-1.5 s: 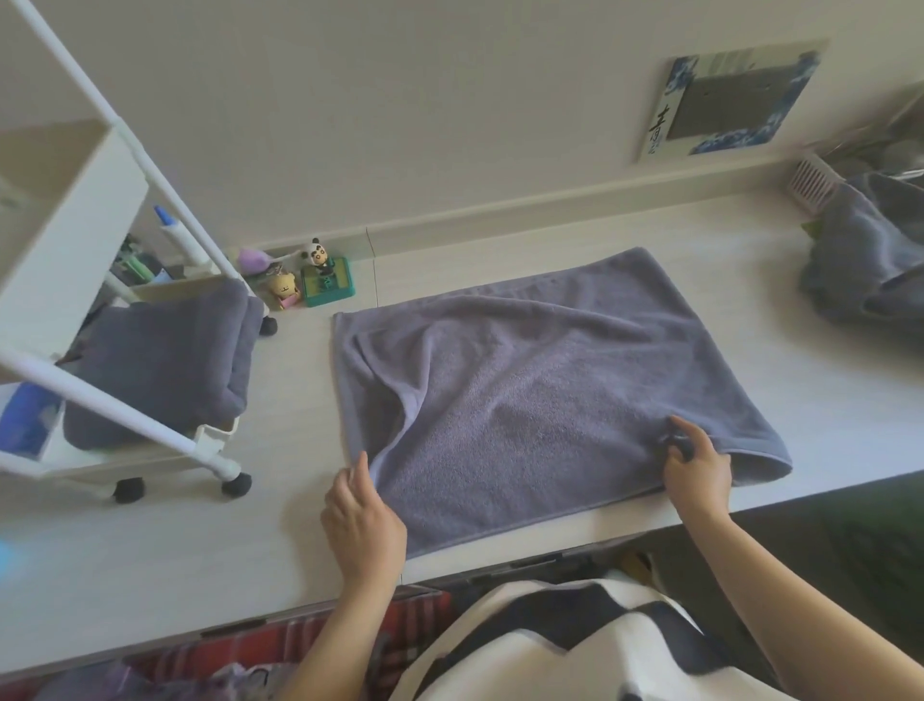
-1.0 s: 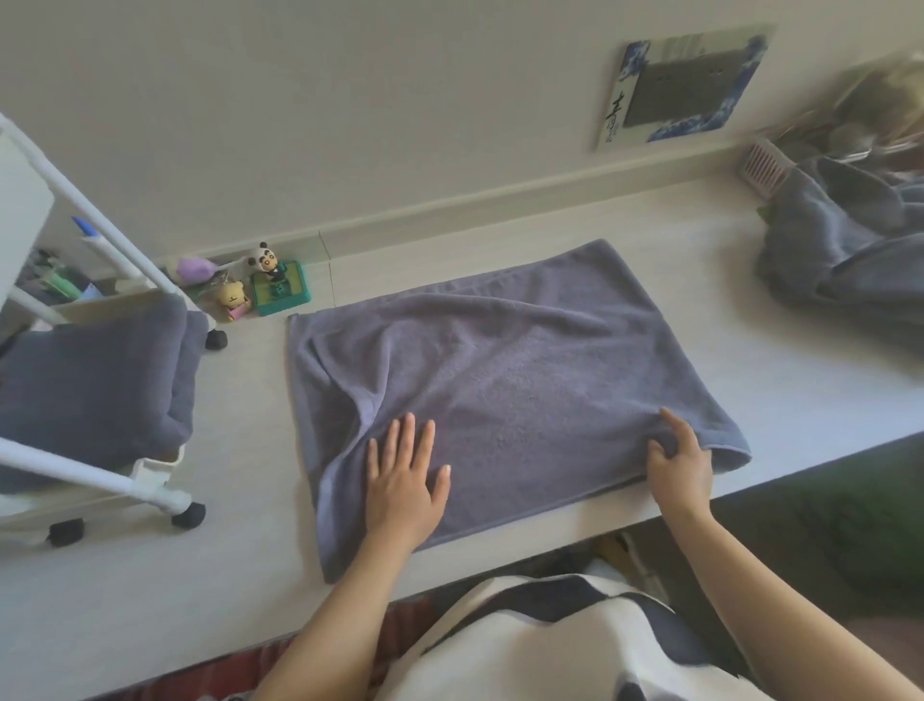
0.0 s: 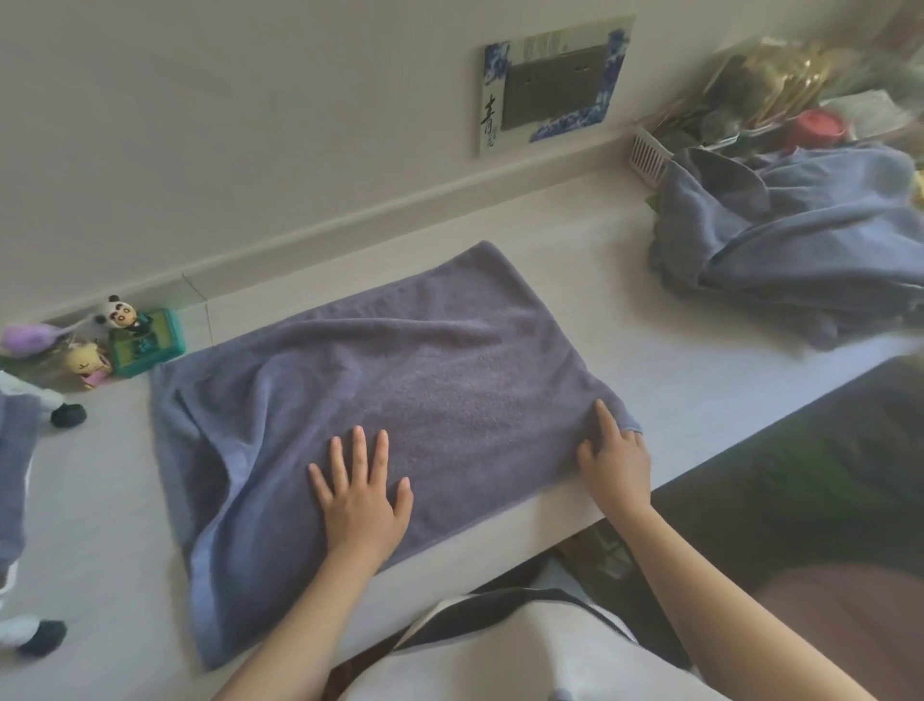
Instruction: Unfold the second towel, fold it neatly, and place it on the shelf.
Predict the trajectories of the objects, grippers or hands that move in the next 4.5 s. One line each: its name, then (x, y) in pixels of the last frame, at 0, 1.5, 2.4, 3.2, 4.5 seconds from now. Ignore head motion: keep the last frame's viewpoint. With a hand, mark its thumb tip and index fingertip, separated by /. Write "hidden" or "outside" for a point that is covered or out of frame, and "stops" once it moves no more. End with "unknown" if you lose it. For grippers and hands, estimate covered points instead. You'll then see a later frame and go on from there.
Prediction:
gray-purple towel: (378, 426) (374, 411) (391, 411) (408, 399) (435, 397)
left hand: (403, 486)/(379, 448) (518, 422)/(513, 385) (477, 379)/(448, 346) (381, 290)/(372, 293) (465, 311)/(441, 288)
right hand: (588, 438)/(600, 396) (560, 402)/(563, 368) (506, 324)/(499, 298) (477, 308)/(476, 281) (513, 260)/(516, 240)

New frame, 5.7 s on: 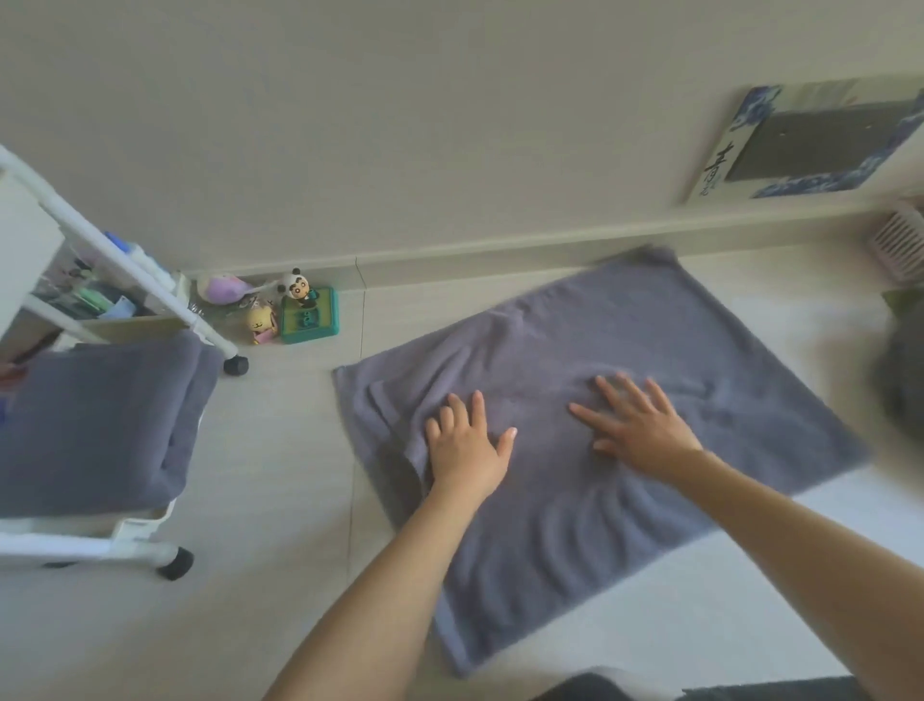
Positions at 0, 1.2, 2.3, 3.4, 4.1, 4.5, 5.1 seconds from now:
gray-purple towel: (585, 431) (610, 472) (639, 492) (637, 469) (639, 437) (646, 428) (643, 422)
left hand: (510, 427)/(472, 389) (388, 456)/(379, 471) (480, 591)/(477, 570) (544, 491)/(522, 470) (539, 396)/(524, 388) (543, 381)/(524, 374) (584, 421)/(583, 386)
right hand: (597, 435)/(585, 400) (532, 549)/(534, 510) (546, 636)/(557, 629) (609, 535)/(645, 507) (729, 480)/(735, 479) (734, 449)/(753, 456) (714, 459)/(723, 448)

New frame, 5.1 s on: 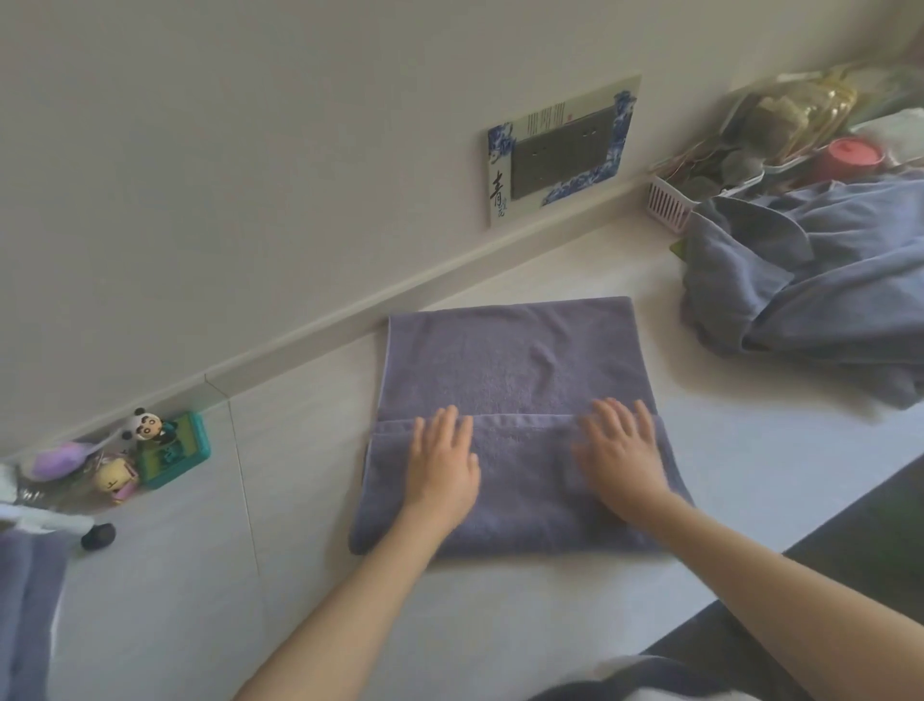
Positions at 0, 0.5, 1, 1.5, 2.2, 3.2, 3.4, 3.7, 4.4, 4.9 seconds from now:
gray-purple towel: (517, 431) (518, 436) (519, 440) (518, 466) (511, 508) (505, 472) (513, 470) (513, 474) (515, 474) (546, 477)
left hand: (466, 451)/(457, 418) (471, 508)/(447, 474) (466, 563)/(460, 524) (462, 578)/(462, 568) (433, 468)/(428, 481) (435, 413)/(421, 410) (485, 466)/(474, 431) (430, 463)/(404, 439) (398, 486)/(382, 493) (481, 431)/(439, 418)
right hand: (581, 440)/(590, 425) (580, 484)/(586, 457) (572, 557)/(570, 523) (573, 551)/(577, 540) (537, 440)/(577, 449) (540, 400)/(557, 389) (502, 442)/(498, 415) (557, 424)/(572, 387) (487, 484)/(497, 447) (535, 439)/(527, 429)

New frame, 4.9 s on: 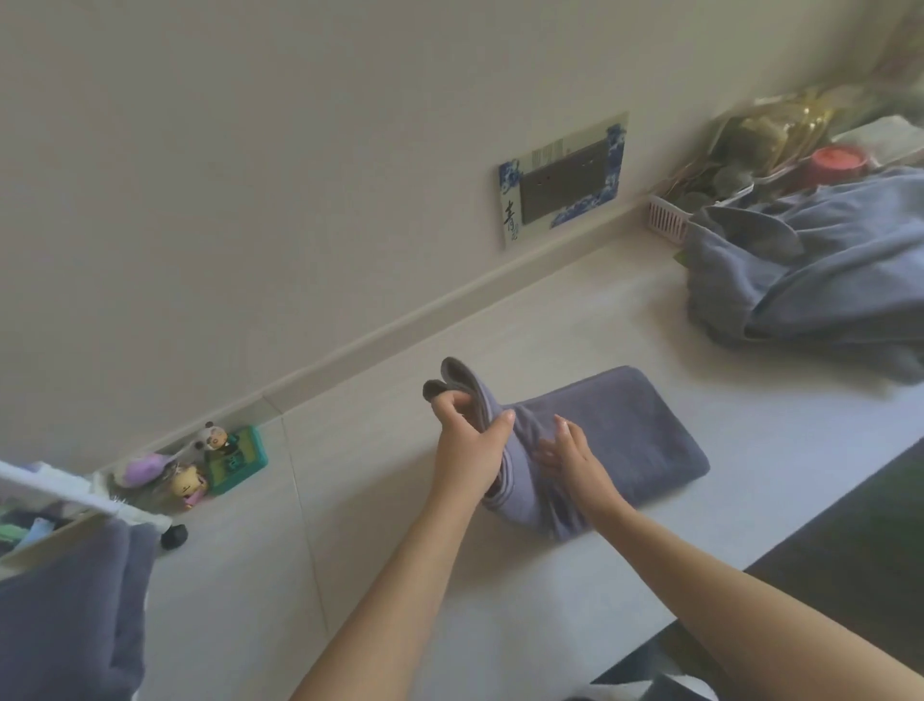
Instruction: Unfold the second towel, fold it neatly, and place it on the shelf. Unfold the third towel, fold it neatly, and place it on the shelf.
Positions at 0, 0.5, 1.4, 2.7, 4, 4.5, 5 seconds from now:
gray-purple towel: (570, 451) (586, 431) (582, 454) (505, 480) (104, 592) (95, 611) (95, 612)
left hand: (509, 408)/(472, 399) (666, 381)/(645, 358) (607, 418)/(571, 396) (461, 478)/(470, 487) outside outside outside
right hand: (558, 420)/(551, 416) (687, 383)/(651, 403) (663, 423)/(645, 366) (520, 453)/(528, 432) (59, 510)/(56, 502) (46, 536)/(44, 505) (57, 541)/(77, 503)

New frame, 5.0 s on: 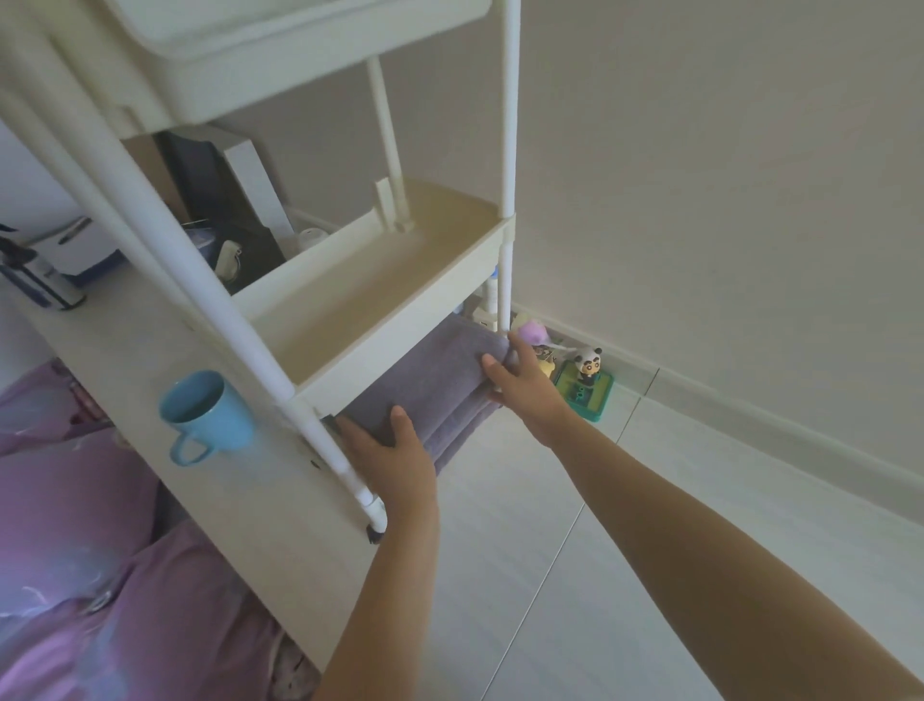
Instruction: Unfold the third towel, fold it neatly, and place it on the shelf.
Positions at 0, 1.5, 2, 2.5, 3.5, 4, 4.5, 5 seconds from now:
left hand: (393, 401)/(337, 405) outside outside (599, 664)/(587, 653) (730, 609)/(699, 530) (702, 613)/(684, 544) (782, 634)/(788, 588) (749, 601)/(726, 534)

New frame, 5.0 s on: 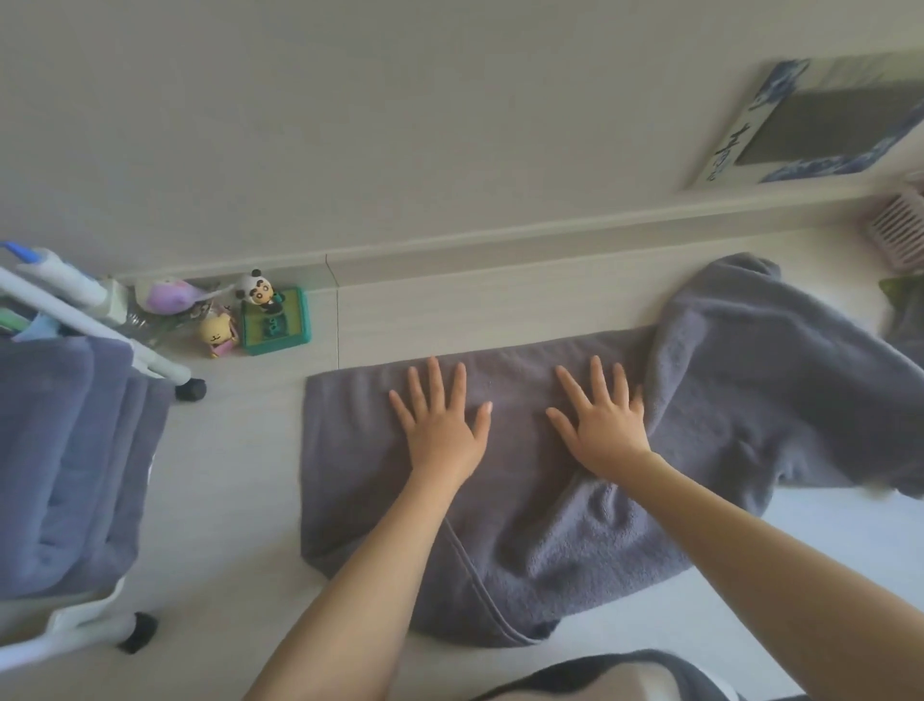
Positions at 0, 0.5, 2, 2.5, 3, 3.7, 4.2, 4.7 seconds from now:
gray-purple towel: (635, 448) (609, 436) (577, 489) (588, 501) (587, 492) (598, 488) (588, 468) (591, 462)
left hand: (484, 400)/(454, 361) (460, 372)/(442, 334) (375, 619)/(368, 605) (388, 560)/(364, 521) (463, 535)/(431, 478) (578, 465)/(543, 409) (581, 357)/(563, 323) (685, 387)/(655, 343)
right hand: (551, 407)/(562, 364) (545, 358)/(564, 318) (515, 541)/(523, 480) (540, 551)/(559, 491) (628, 530)/(655, 481) (702, 487)/(700, 433) (706, 431)/(711, 397) (734, 427)/(745, 393)

